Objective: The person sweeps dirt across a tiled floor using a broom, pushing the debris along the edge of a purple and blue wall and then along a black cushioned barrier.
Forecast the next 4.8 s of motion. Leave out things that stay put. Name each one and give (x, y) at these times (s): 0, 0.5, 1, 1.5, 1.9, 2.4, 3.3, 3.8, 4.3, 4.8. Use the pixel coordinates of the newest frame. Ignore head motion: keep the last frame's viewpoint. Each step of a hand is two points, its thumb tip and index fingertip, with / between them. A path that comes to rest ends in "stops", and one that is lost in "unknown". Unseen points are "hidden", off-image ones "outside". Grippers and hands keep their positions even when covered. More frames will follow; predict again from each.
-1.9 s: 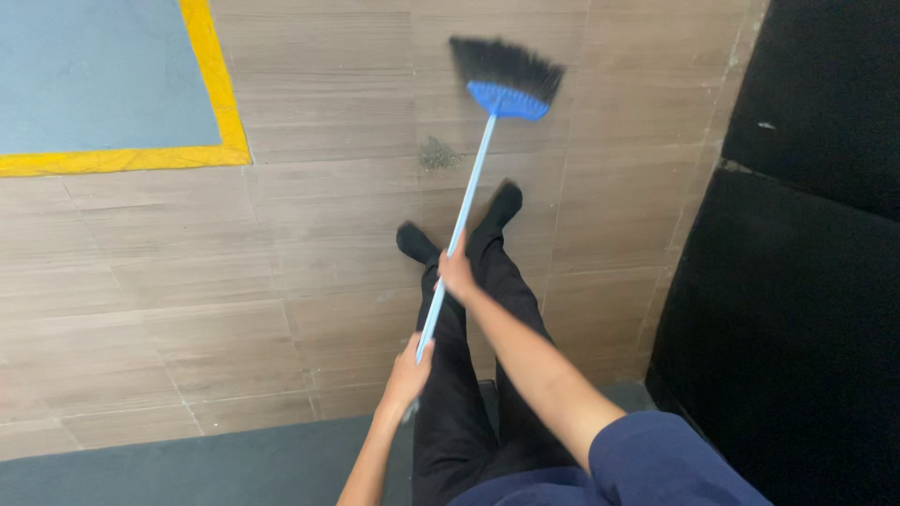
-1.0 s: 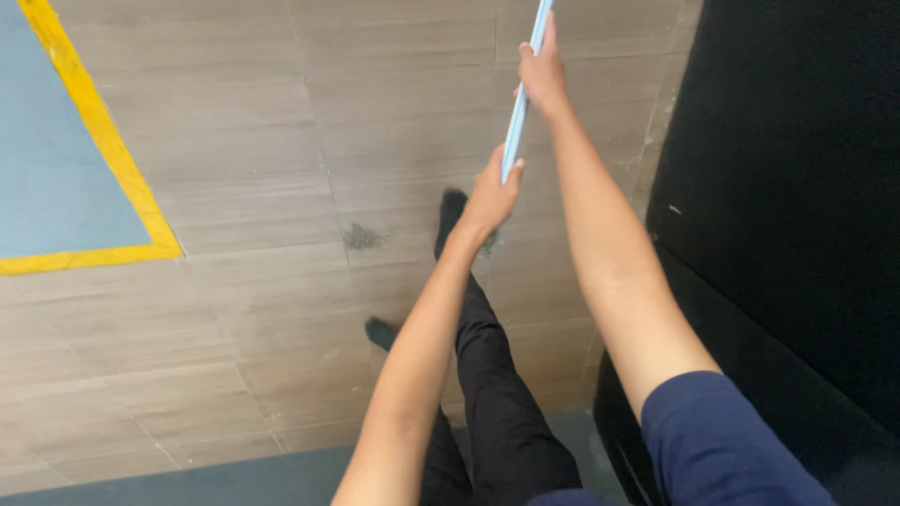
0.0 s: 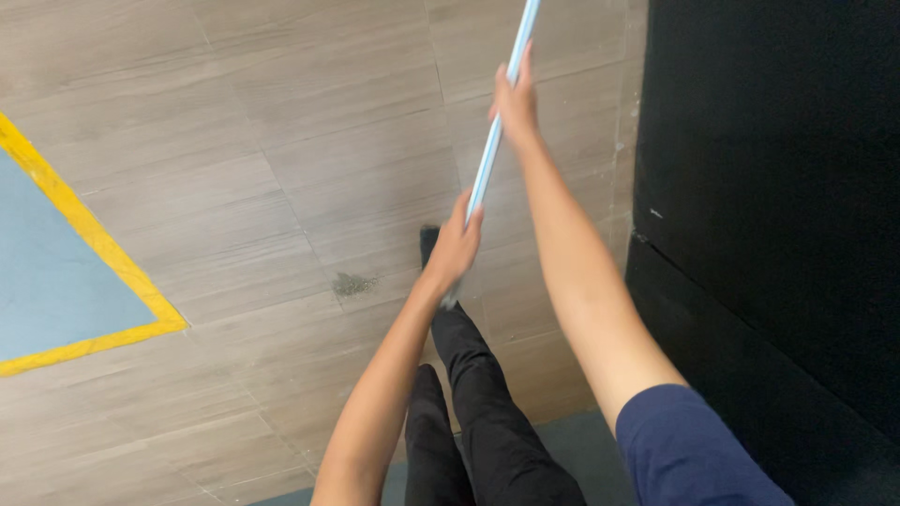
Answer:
blue broom with black bristles: (517, 53) (439, 248) (553, 110) (412, 357) (445, 362) (393, 411) (548, 324) (533, 360) (520, 349) (562, 348)
left hand: (476, 217)/(469, 198) (425, 412)/(415, 393) (489, 262)/(484, 233) (372, 502)/(370, 469) (379, 501)/(381, 469) outside (522, 442)/(516, 416) (500, 485)/(492, 456) (489, 470)/(485, 443) (501, 454)/(500, 429)
right hand: (498, 78)/(528, 49) (426, 301)/(445, 272) (527, 136)/(551, 119) (398, 369)/(420, 346) (423, 369)/(449, 350) (380, 410)/(399, 391) (528, 321)/(543, 306) (515, 380)/(529, 365) (492, 353)/(509, 337) (526, 358)/(544, 346)

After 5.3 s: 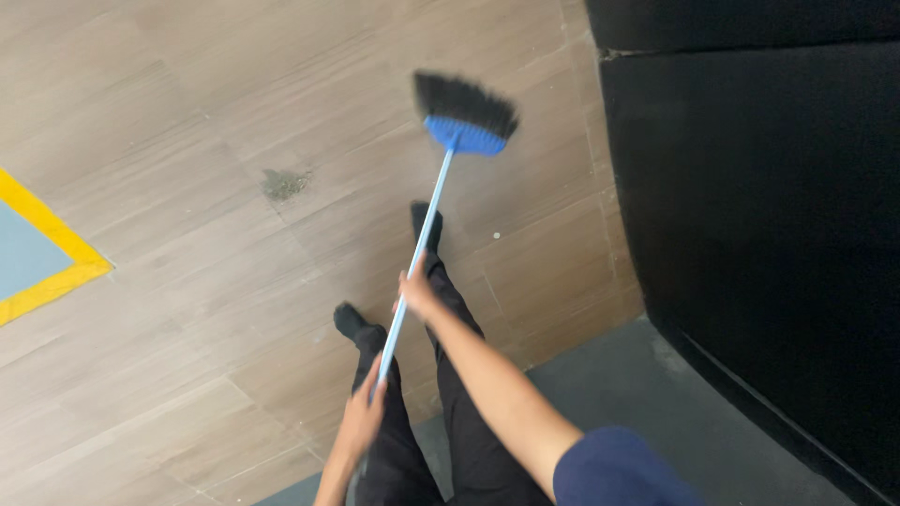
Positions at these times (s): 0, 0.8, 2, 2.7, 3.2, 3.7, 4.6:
blue broom with black bristles: (420, 250) (308, 251) (309, 354) (254, 303) (369, 401) (221, 394) (228, 328)
left hand: (381, 382)/(378, 355) (309, 394)/(302, 365) (361, 474)/(345, 450) (282, 289)/(269, 280) (384, 384)/(361, 371) (246, 358)/(217, 352) (269, 322)/(233, 315)
right hand: (400, 275)/(426, 252) (320, 270)/(337, 241) (337, 392)/(340, 367) (299, 409)/(309, 365) outside/(418, 505) outside/(302, 481) (328, 447)/(325, 419)

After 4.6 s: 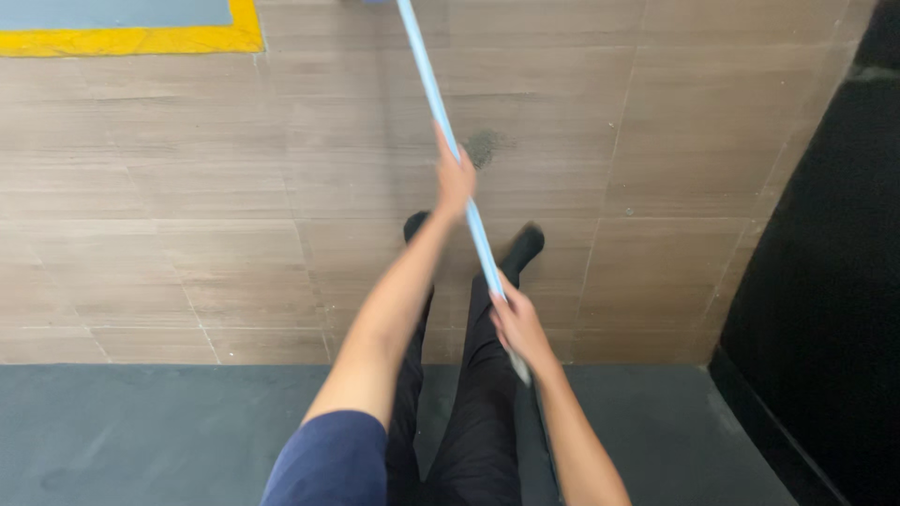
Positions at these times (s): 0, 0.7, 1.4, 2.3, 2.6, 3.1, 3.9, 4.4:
blue broom with black bristles: (442, 124) (613, 308) (524, 236) (575, 221) (617, 280) (758, 227) (673, 280) (774, 255)
left hand: (461, 149)/(432, 122) (619, 306)/(583, 274) (534, 248)/(497, 227) (563, 208)/(536, 191) (610, 290)/(583, 270) (755, 290)/(727, 256) (677, 371)/(656, 340) (733, 358)/(718, 323)
right hand: (493, 295)/(491, 269) (673, 434)/(666, 413) (612, 356)/(605, 334) (634, 336)/(628, 315) (665, 411)/(657, 389) (746, 379)/(728, 359) (647, 278)/(666, 257) (732, 251)/(758, 238)

